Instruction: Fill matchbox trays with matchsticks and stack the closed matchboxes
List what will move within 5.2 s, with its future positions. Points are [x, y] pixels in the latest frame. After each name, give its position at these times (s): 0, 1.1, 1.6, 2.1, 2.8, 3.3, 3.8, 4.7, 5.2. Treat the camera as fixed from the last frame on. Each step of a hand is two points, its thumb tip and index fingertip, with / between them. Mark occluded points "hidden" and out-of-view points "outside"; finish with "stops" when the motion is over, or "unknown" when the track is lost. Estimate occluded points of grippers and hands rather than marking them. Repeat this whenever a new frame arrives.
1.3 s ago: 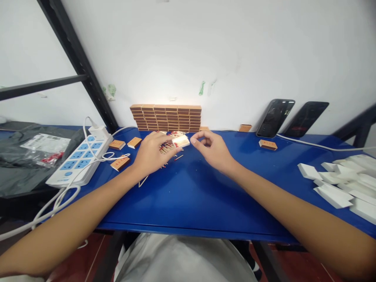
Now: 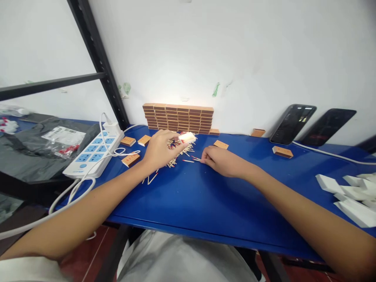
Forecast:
white matchbox tray: [187, 138] [198, 158] [186, 139] [187, 144] [190, 139] [182, 131] [194, 150] [187, 136] [186, 142]
red-tipped matchstick: [188, 161] [188, 161] [188, 161] [191, 163] [195, 140] hidden hidden hidden hidden
red-tipped matchstick: hidden hidden hidden hidden hidden [188, 154] [196, 148] hidden hidden
left hand: [189, 145]/[182, 140] [198, 166]/[196, 157] [189, 147]/[181, 141] [189, 150]/[182, 146] [191, 145]/[186, 138] [182, 137]/[178, 132] [194, 157]/[192, 146] [187, 140]/[182, 136] [187, 146]/[182, 142]
right hand: [204, 160]/[205, 164] [206, 157]/[206, 160] [198, 154]/[199, 156] [193, 161]/[195, 164] [201, 141]/[202, 145] [192, 154]/[194, 157] [202, 147]/[202, 148] [188, 153]/[189, 154] [200, 155]/[202, 156]

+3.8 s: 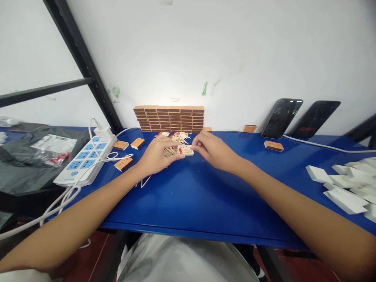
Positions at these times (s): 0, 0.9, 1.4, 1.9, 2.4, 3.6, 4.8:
white matchbox tray: [186, 150] [178, 137] [178, 143] [182, 150] [189, 154] [177, 137] [183, 148]
red-tipped matchstick: hidden hidden [189, 157] [190, 148] [189, 151] hidden hidden
red-tipped matchstick: hidden hidden hidden hidden hidden [184, 154] [185, 146]
left hand: [186, 157]/[184, 147] [178, 141]/[174, 137] [180, 147]/[174, 143] [183, 156]/[180, 149] [188, 161]/[186, 152] [178, 143]/[172, 137] [184, 153]/[181, 145]
right hand: [194, 147]/[194, 148] [182, 153]/[182, 155] [193, 154]/[195, 156] [195, 147]/[197, 150] [192, 151]/[193, 153] [186, 152]/[190, 155] [191, 147]/[191, 150]

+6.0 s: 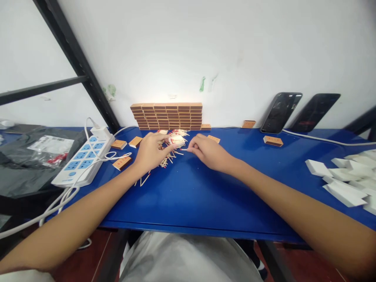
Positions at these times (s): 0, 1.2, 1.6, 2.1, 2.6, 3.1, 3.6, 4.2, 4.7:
white matchbox tray: [177, 140] [185, 149] [184, 148] [174, 135] [170, 129] [171, 130] [173, 133] [176, 135] [186, 150]
red-tipped matchstick: hidden hidden hidden hidden hidden [189, 161] [188, 165] [189, 165] [189, 149]
left hand: [179, 144]/[173, 141] [185, 156]/[183, 146] [185, 153]/[182, 144] [175, 139]/[170, 135] [170, 134]/[166, 129] [171, 135]/[167, 131] [174, 139]/[170, 133] [176, 141]/[172, 135] [185, 156]/[183, 147]
right hand: [189, 148]/[190, 150] [191, 143]/[191, 147] [190, 143]/[191, 145] [184, 155]/[186, 158] [168, 158]/[173, 160] [191, 156]/[190, 160] [192, 160]/[187, 167] [196, 164]/[197, 168] [193, 150]/[195, 152]

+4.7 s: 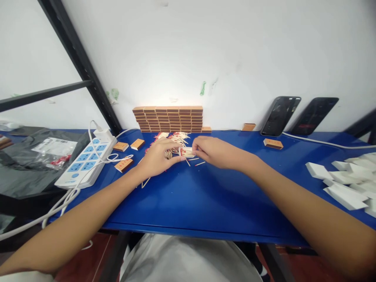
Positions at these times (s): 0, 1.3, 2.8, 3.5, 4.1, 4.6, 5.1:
white matchbox tray: [187, 152] [181, 143] [185, 153] [187, 157] [187, 156] [178, 138] [176, 136]
red-tipped matchstick: [193, 159] [192, 159] [189, 152] hidden hidden hidden hidden
red-tipped matchstick: [200, 163] [200, 163] [200, 163] [200, 163] [200, 163] [187, 160] hidden
left hand: [187, 159]/[185, 149] [182, 149]/[178, 140] [186, 159]/[183, 150] [188, 163]/[185, 156] [187, 161]/[185, 153] [178, 144]/[174, 138] [177, 140]/[172, 137]
right hand: [194, 152]/[196, 155] [194, 160]/[197, 158] [194, 152]/[196, 155] [192, 147]/[192, 149] [191, 147]/[195, 156] [189, 161]/[190, 163] [172, 164]/[177, 167]

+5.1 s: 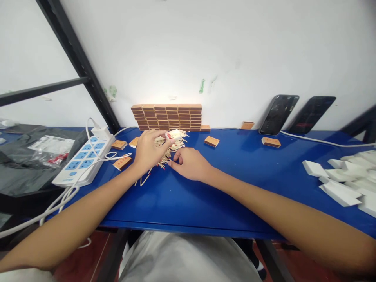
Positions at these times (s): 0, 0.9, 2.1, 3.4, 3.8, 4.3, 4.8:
white matchbox tray: [174, 135] [184, 148] [173, 138] [179, 140] [172, 134] [175, 142] [185, 151]
red-tipped matchstick: hidden hidden [181, 152] [184, 137] hidden hidden hidden
left hand: [175, 139]/[170, 135] [184, 154]/[182, 144] [175, 142]/[169, 138] [179, 146]/[175, 138] [172, 138]/[168, 134] [178, 147]/[173, 142] [185, 156]/[184, 148]
right hand: [170, 162]/[175, 165] [188, 142]/[188, 145] [186, 150]/[188, 153] [190, 135]/[189, 139] [176, 151]/[176, 151] [190, 151]/[193, 155] [188, 146]/[189, 149]

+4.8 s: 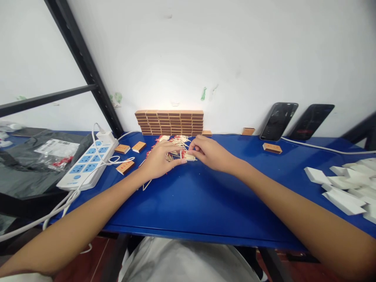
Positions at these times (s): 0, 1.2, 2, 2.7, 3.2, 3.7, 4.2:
white matchbox tray: [188, 156] [177, 140] [175, 140] [176, 140] [182, 149] [187, 154] [188, 157]
red-tipped matchstick: hidden hidden hidden [185, 158] [188, 145] [187, 150] hidden
left hand: [188, 161]/[186, 153] [176, 144]/[172, 139] [176, 145]/[171, 140] [176, 145]/[172, 140] [182, 153]/[179, 146] [186, 159]/[186, 150] [188, 162]/[188, 152]
right hand: [190, 151]/[192, 154] [183, 156]/[181, 156] [178, 156]/[179, 159] [188, 158]/[189, 157] [193, 144]/[194, 146] [191, 149]/[189, 151] [188, 150]/[188, 152]

